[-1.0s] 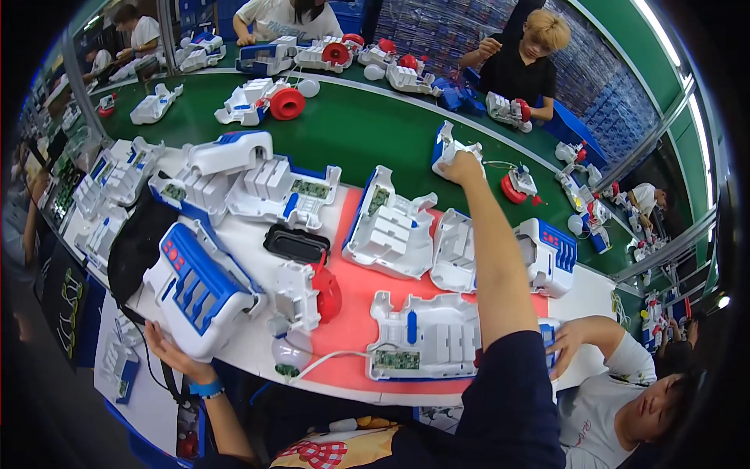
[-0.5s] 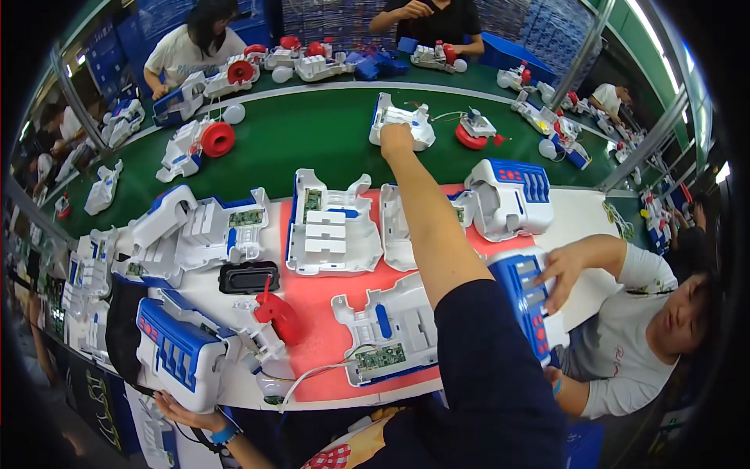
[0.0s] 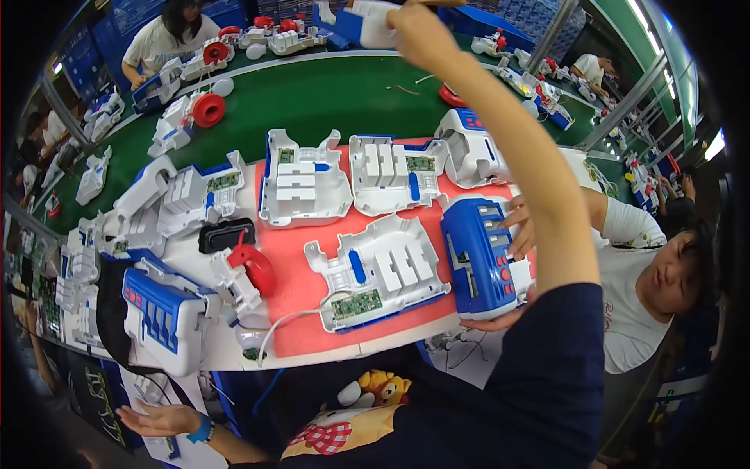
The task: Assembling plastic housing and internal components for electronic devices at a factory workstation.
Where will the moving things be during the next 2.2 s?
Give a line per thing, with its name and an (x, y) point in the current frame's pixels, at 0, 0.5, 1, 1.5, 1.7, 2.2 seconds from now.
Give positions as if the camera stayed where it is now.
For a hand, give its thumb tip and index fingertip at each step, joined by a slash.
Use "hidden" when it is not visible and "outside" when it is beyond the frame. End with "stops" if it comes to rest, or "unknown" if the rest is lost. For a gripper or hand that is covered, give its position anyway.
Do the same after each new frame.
white and blue plastic housing half with circuit board: (366, 25) (295, 271) (343, 238) (472, 183) (569, 161) (495, 190)
left hand: (139, 416)/(120, 410) (139, 321)/(201, 249) (246, 314)/(289, 245) (409, 306)/(406, 219) (361, 313)/(347, 252) (346, 325)/(338, 289)
right hand: (405, 36)/(397, 26) (436, 237)/(432, 231) (419, 223)/(466, 110) (555, 249)/(515, 180) (614, 266)/(605, 213) (502, 267)/(525, 200)

